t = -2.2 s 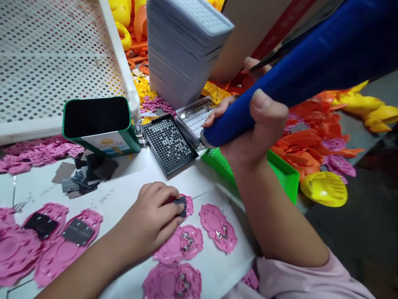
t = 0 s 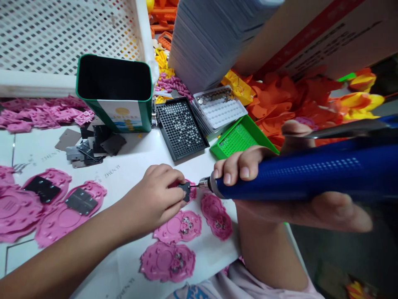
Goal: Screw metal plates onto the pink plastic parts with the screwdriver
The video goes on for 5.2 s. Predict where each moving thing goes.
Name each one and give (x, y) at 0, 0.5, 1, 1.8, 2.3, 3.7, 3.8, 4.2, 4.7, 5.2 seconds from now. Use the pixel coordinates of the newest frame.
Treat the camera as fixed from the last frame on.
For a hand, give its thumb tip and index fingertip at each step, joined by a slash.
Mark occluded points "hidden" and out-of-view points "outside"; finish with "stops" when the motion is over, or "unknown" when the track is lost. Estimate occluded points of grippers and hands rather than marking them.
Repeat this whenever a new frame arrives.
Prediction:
blue electric screwdriver: (308, 172) (309, 176) (304, 203) outside hidden (353, 82) (354, 105) (309, 185) (285, 179) (277, 181)
left hand: (186, 198)/(182, 201) (186, 199)/(182, 201) (187, 199)/(182, 203) (185, 199)/(182, 200) (185, 199)/(187, 195) (183, 194)/(185, 181) stops

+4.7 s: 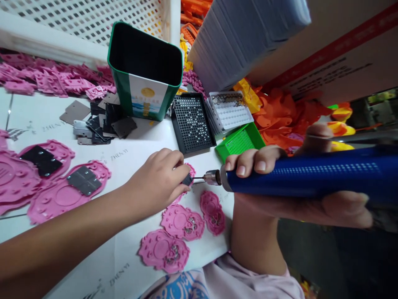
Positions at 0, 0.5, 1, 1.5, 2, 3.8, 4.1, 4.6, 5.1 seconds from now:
blue electric screwdriver: (314, 175) (309, 175) (343, 130) (376, 87) (370, 81) hidden (377, 102) (358, 101) (358, 97)
pink plastic part with metal plate: (186, 179) (186, 179) (186, 181) (184, 180) (182, 189) (182, 190) (180, 189) (183, 180) (189, 181)
left hand: (188, 184)/(188, 174) (186, 185)/(187, 175) (186, 184)/(185, 176) (181, 185)/(188, 177) (186, 182)/(183, 171) (184, 181)/(181, 173) (181, 180)/(191, 174) (189, 195)/(187, 166) (181, 187)/(194, 170)
right hand: (365, 202)/(344, 153) (347, 204)/(326, 153) unknown

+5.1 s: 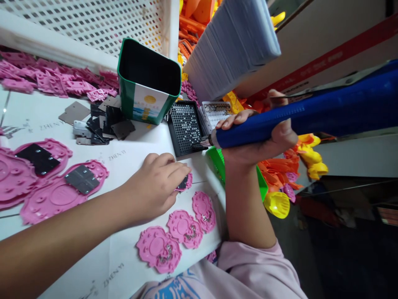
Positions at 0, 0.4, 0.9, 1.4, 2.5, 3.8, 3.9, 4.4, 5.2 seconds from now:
blue electric screwdriver: (308, 115) (317, 128) (287, 169) (277, 168) outside outside outside outside outside
pink plastic part with metal plate: (183, 181) (180, 180) (181, 181) (181, 183) (180, 178) (170, 177) (170, 177) (170, 177) (181, 186)
left hand: (176, 187)/(188, 171) (180, 191)/(176, 173) (181, 193)/(177, 173) (181, 193)/(177, 173) (183, 186)/(175, 168) (222, 208)/(218, 183) (222, 207)/(217, 183) (219, 212)/(218, 188) (184, 198)/(188, 182)
right hand: (283, 118)/(273, 94) (325, 129)/(303, 98) (300, 186)/(265, 175) (288, 186)/(272, 162) (350, 208)/(324, 192) outside/(363, 257) outside/(360, 251) outside/(370, 264) outside/(378, 270)

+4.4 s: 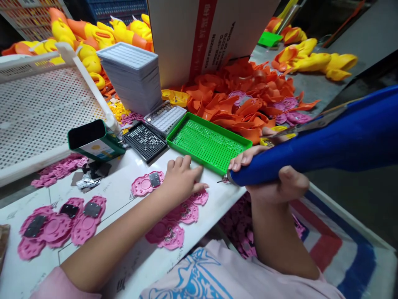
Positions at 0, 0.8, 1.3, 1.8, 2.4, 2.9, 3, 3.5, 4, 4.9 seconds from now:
blue electric screwdriver: (314, 148) (263, 162) (200, 79) (213, 93) (208, 97) (209, 96) (211, 94) (207, 97) (202, 106) (201, 112)
pink plastic part with metal plate: (147, 184) (157, 184) (125, 195) (123, 200) stops
pink plastic part: (165, 234) (165, 234) (165, 234) (151, 229) (153, 217) (155, 208) stops
pink plastic part: (184, 212) (184, 212) (184, 212) (188, 214) (184, 205) (172, 194) stops
dark metal plate: hidden hidden hidden hidden hidden hidden hidden (100, 175) (111, 183) (158, 213)
left hand: (206, 186)/(199, 169) (165, 192)/(165, 179) (133, 208)/(131, 192) (201, 239)/(188, 195) (193, 229)/(185, 185) (125, 177)/(127, 171) (111, 177)/(113, 174) (104, 179)/(100, 169) (109, 188)/(112, 178) (148, 217)/(155, 217)
right hand: (283, 167)/(264, 157) (272, 168)/(247, 161) (176, 121)/(174, 118) (187, 124)/(184, 119) (183, 128)/(181, 131) stops

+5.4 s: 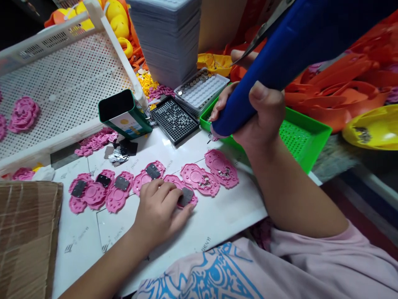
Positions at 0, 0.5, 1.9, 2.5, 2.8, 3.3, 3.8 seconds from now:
blue electric screwdriver: (283, 56) (261, 76) (232, 100) (237, 102) (232, 104) stops
right hand: (247, 82)/(242, 95) (240, 86)/(238, 83) (229, 91)/(224, 71) (241, 97)/(240, 72) (236, 102)/(235, 75) (236, 96)/(232, 77) (234, 90)/(222, 75)

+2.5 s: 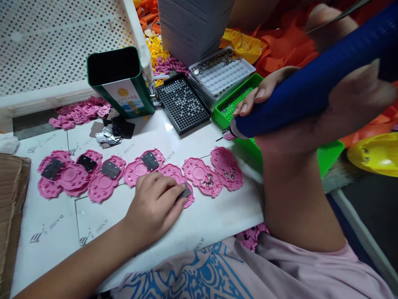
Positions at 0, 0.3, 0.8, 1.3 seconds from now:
right hand: (344, 75)/(348, 32) (338, 81)/(344, 33) unknown

